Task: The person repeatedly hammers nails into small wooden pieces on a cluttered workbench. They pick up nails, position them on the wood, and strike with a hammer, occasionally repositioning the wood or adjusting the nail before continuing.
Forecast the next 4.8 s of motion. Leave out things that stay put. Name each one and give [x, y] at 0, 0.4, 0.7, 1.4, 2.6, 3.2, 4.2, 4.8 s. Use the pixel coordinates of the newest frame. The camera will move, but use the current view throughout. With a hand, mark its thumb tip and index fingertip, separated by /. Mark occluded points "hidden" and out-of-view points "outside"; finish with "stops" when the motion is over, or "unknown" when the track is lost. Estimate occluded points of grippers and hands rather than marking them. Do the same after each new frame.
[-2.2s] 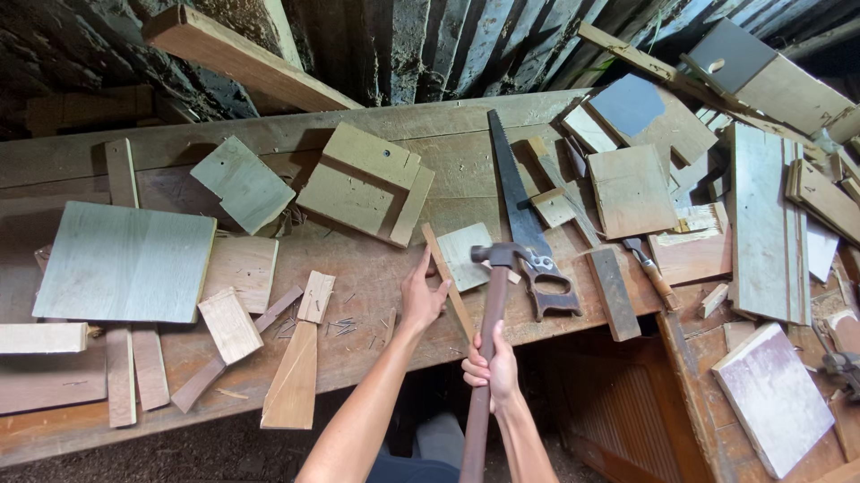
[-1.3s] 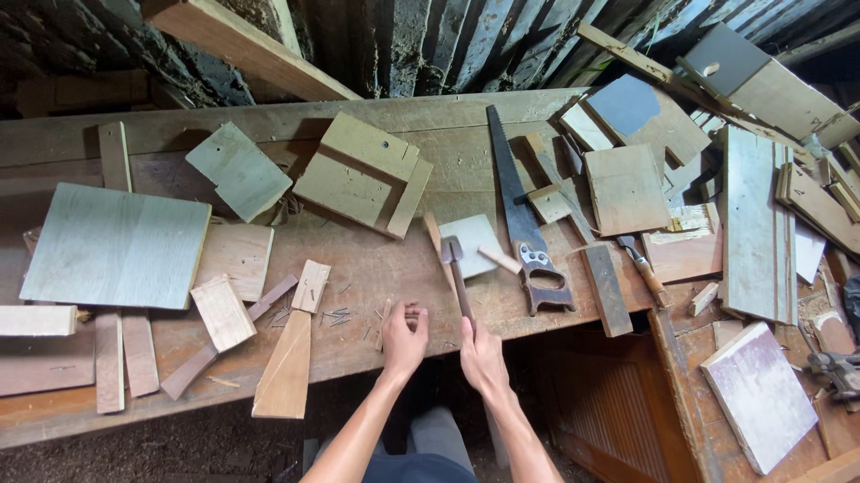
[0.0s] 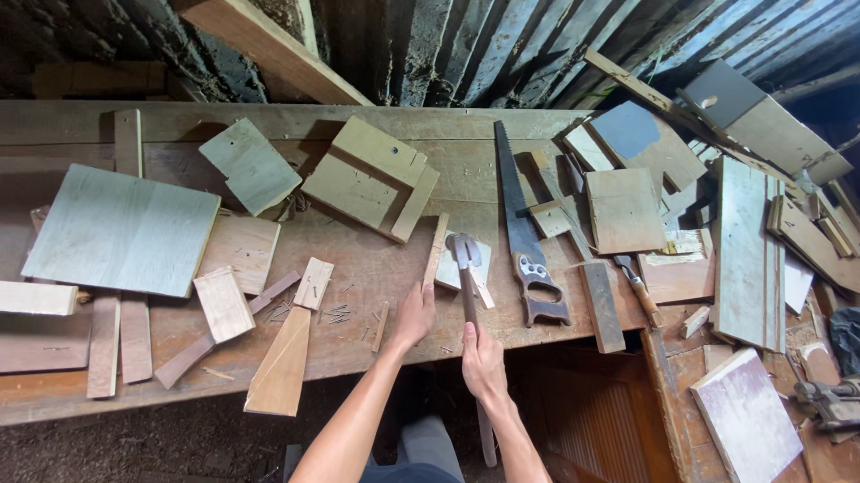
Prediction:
left hand: [428, 286]/[422, 288] [427, 291]/[423, 297] [429, 288]/[425, 294] [429, 290]/[424, 297] [431, 288]/[428, 298] [429, 289]/[425, 294] [437, 284]/[424, 292] [416, 272]/[421, 270]

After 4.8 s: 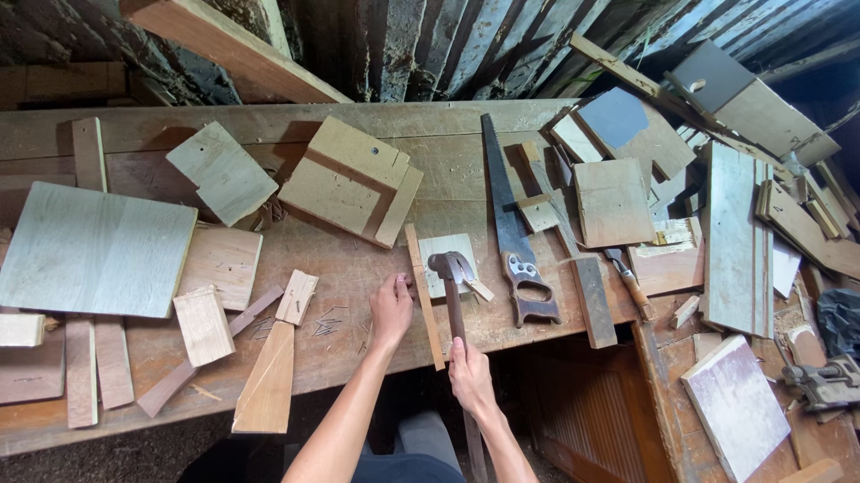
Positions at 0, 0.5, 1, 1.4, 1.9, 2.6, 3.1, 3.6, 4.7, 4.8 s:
claw hammer: [457, 322] [452, 325] [423, 322] [417, 325] [413, 322] [436, 328] [462, 325] [456, 329] [448, 317] [449, 318]
small nail: hidden hidden hidden hidden hidden [382, 292] [409, 264] [413, 274] [419, 265] [420, 265]
short thin wooden stick: [368, 342] [368, 342] [368, 342] [370, 340] [387, 346] stops
left hand: [403, 278]/[408, 275] [401, 291]/[401, 283] [342, 323]/[343, 313] [361, 341]/[362, 331] [331, 321]/[330, 311] [380, 294]/[382, 289] [411, 267]/[408, 261] [414, 266]/[412, 263] stops
right hand: [458, 337]/[453, 364] [455, 344]/[450, 370] [421, 336]/[419, 359] [412, 341]/[414, 364] [410, 344]/[415, 369] [431, 344]/[436, 368] [458, 343]/[452, 369] [461, 340]/[450, 365] [450, 334]/[445, 359] [450, 334]/[445, 361]

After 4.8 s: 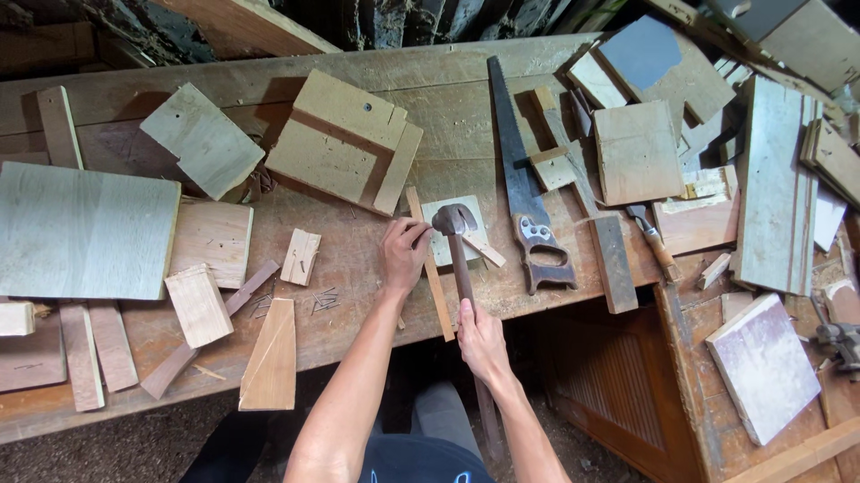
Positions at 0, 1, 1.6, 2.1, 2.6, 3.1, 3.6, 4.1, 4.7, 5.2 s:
claw hammer: [464, 284] [489, 297] [472, 284] [466, 285] [492, 302] [483, 304] [478, 299] [480, 299] [512, 306] [497, 310]
small nail: [431, 228] [421, 230] [431, 224] [431, 232] [452, 242] [453, 244] [451, 244] [451, 244] hidden hidden
left hand: [430, 232]/[427, 225] [421, 233]/[421, 226] [432, 231]/[428, 225] [432, 234]/[429, 229] [451, 248]/[448, 245] [451, 247]/[447, 245] [451, 250]/[448, 246] [452, 251]/[447, 250] [468, 286]/[439, 210] [467, 279]/[429, 198]
right hand: [465, 301]/[460, 329] [492, 314]/[479, 337] [474, 300]/[465, 325] [470, 300]/[464, 327] [494, 322]/[483, 346] [483, 317]/[477, 343] [481, 320]/[478, 348] [481, 321]/[481, 336] [511, 324]/[500, 346] [498, 329]/[487, 352]

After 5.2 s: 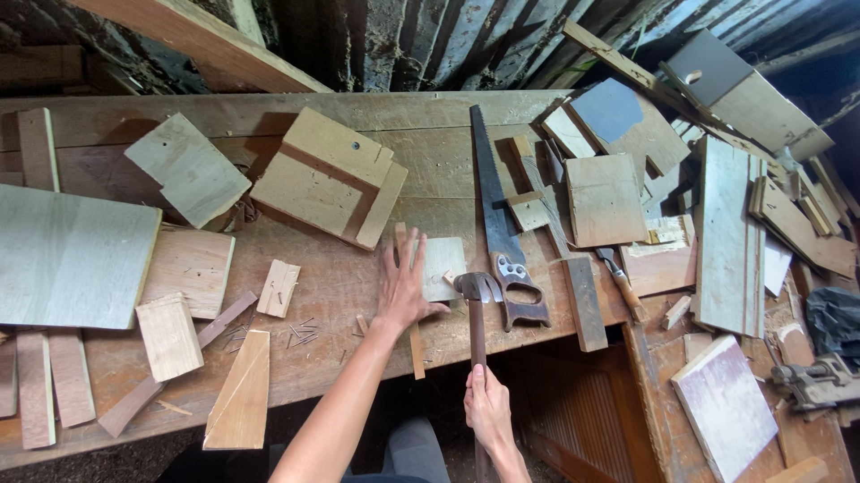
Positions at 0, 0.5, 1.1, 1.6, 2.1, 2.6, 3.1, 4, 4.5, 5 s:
claw hammer: [477, 345] [455, 332] [457, 330] [455, 326] [474, 334] [462, 326] [469, 326] [456, 322] [474, 316] [456, 325]
left hand: [448, 314]/[414, 232] [439, 290]/[402, 252] [437, 291]/[401, 251] [439, 288]/[402, 251] [439, 288]/[402, 251] [439, 288]/[405, 251] [438, 289]/[403, 251] [439, 289]/[406, 252] [439, 289]/[405, 252] [437, 290]/[414, 272]
right hand: [478, 365]/[467, 388] [455, 354]/[449, 379] [457, 349]/[452, 363] [455, 350]/[457, 366] [471, 347]/[464, 365] [464, 347]/[464, 364] [466, 341]/[463, 361] [460, 343]/[466, 363] [476, 336]/[479, 350] [461, 346]/[472, 355]

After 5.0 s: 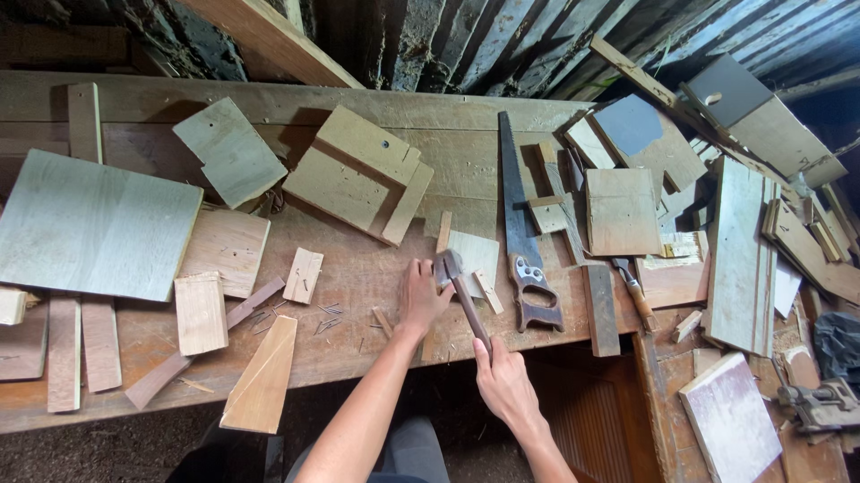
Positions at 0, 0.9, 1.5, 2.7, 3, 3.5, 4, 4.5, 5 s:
claw hammer: [474, 322] [476, 315] [479, 320] [485, 319] [488, 313] [496, 307] stops
right hand: [479, 342]/[488, 352] [477, 335]/[478, 353] [479, 338]/[476, 359] [486, 338]/[482, 348] [487, 328]/[487, 352] [495, 316]/[495, 340] [496, 323]/[493, 356] [494, 315]/[497, 349] [502, 324]/[496, 352]

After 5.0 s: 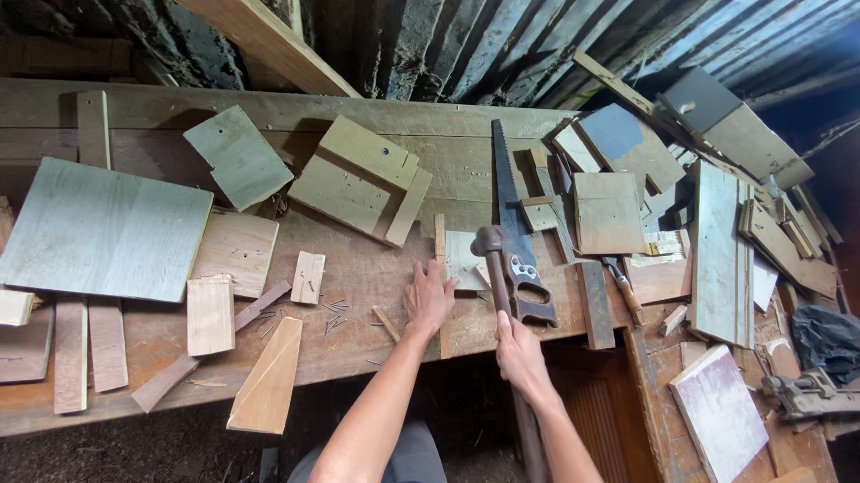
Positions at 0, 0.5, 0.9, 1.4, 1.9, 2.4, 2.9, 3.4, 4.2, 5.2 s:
claw hammer: [501, 298] [484, 334] [488, 342] [481, 319] [493, 343] [491, 346] [488, 321] [479, 306] [486, 339] [487, 334]
wooden strip joined to a small pale square board: [456, 270] [454, 270] [457, 270] [448, 260] [456, 265] [451, 261] [455, 262] [446, 251] [446, 259] [448, 258]
left hand: [455, 280]/[434, 267] [451, 277]/[433, 264] [450, 278]/[435, 266] [450, 277]/[434, 265] [449, 276]/[432, 260] [449, 273]/[431, 259] [450, 270]/[434, 256] [446, 262]/[429, 249] [451, 274]/[434, 265] [457, 279]/[451, 238]
right hand: [504, 313]/[499, 341] [485, 349]/[476, 373] [487, 356]/[478, 381] [486, 340]/[477, 364] [494, 358]/[487, 384] [493, 359]/[486, 385] [490, 337]/[481, 362] [485, 325]/[477, 352] [488, 352]/[481, 379] [489, 350]/[479, 375]

